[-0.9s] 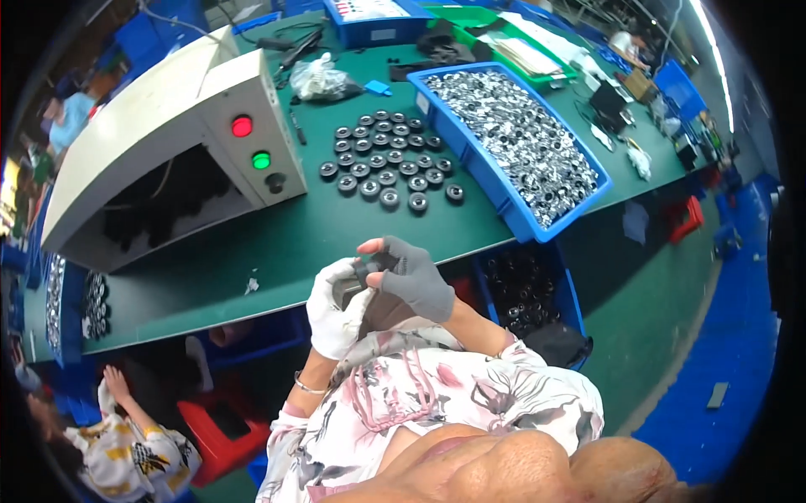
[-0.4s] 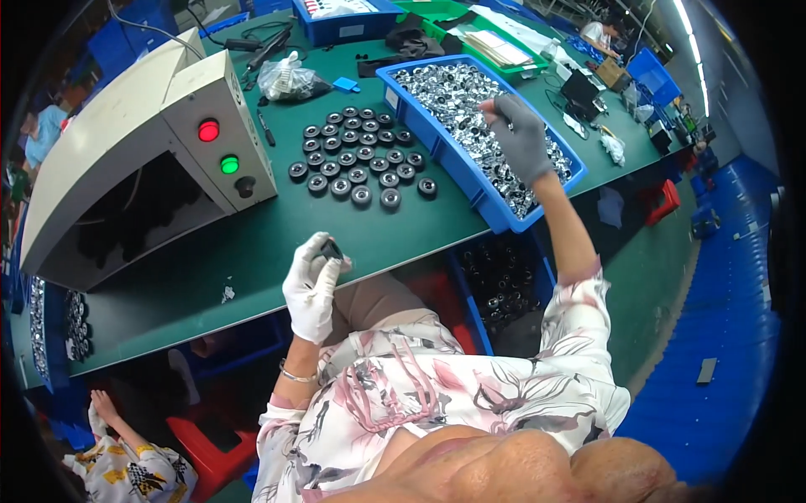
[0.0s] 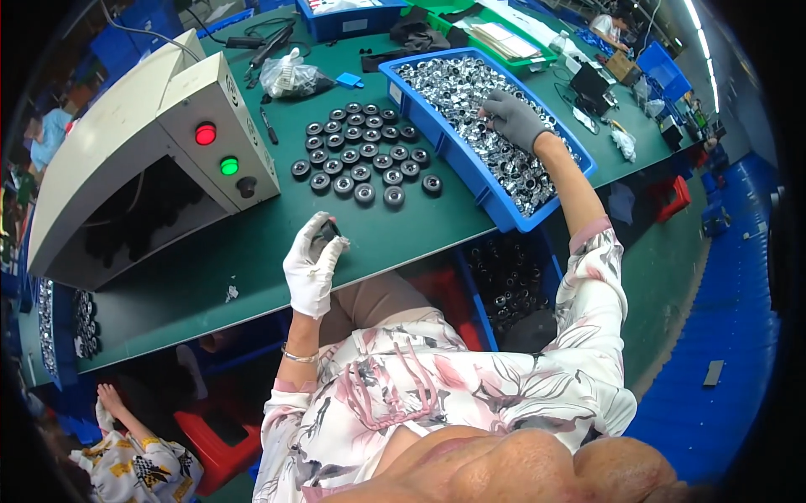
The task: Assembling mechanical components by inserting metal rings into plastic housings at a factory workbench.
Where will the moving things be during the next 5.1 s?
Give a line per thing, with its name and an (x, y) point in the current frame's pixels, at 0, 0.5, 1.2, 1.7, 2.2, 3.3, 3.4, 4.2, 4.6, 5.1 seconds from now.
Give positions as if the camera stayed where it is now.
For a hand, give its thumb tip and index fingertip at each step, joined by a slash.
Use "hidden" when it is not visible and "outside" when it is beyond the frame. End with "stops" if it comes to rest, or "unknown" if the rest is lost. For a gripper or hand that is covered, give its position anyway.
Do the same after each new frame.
black round plastic housing: (327, 233) (326, 235) (336, 241) (337, 238) (338, 242) (314, 243) (315, 243) (332, 240) (327, 243) (322, 246)
shiny metal ring insert: hidden (466, 151) hidden hidden (345, 247) (317, 247) (318, 247) (335, 245) stops
left hand: (338, 241)/(324, 216) (328, 241)/(317, 216) (339, 243)/(341, 226) (344, 238)/(341, 234) (346, 255)/(339, 241) (322, 248)/(312, 236) (323, 248)/(314, 238) (337, 250)/(327, 237) (331, 248)/(320, 234) (329, 250)/(319, 234)
right hand: (491, 125)/(485, 114) (469, 160)/(460, 144) (359, 250)/(347, 238) (361, 249)/(349, 234) (352, 252)/(343, 226) (332, 251)/(322, 232) (333, 253)/(323, 234) (345, 245)/(335, 229) (342, 247)/(331, 227) (344, 250)/(327, 234)

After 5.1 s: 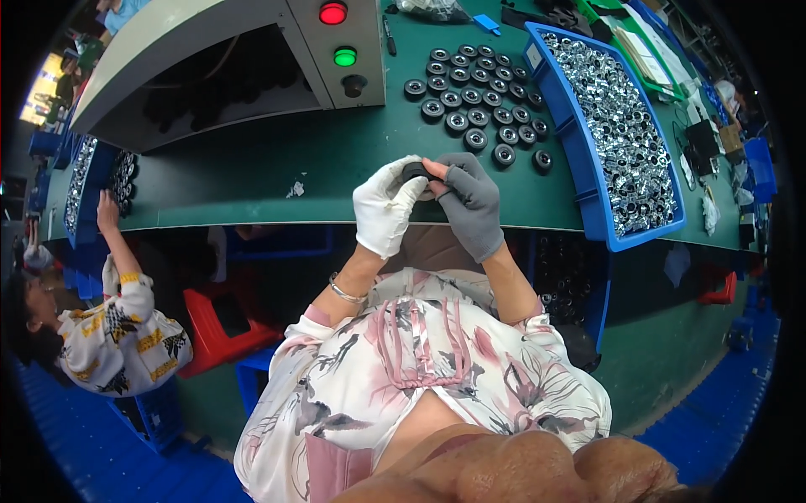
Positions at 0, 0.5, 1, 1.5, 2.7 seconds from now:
black round plastic housing: (416, 172) (426, 173) (431, 183) stops
left hand: (421, 180)/(416, 159) (423, 185)/(410, 155) (418, 187)/(418, 157) (423, 182)/(427, 159) (407, 169)/(442, 170)
right hand: (438, 186)/(427, 162) (443, 177)/(433, 168) (433, 194)/(427, 164) (431, 198)/(430, 161) (426, 200)/(435, 163)

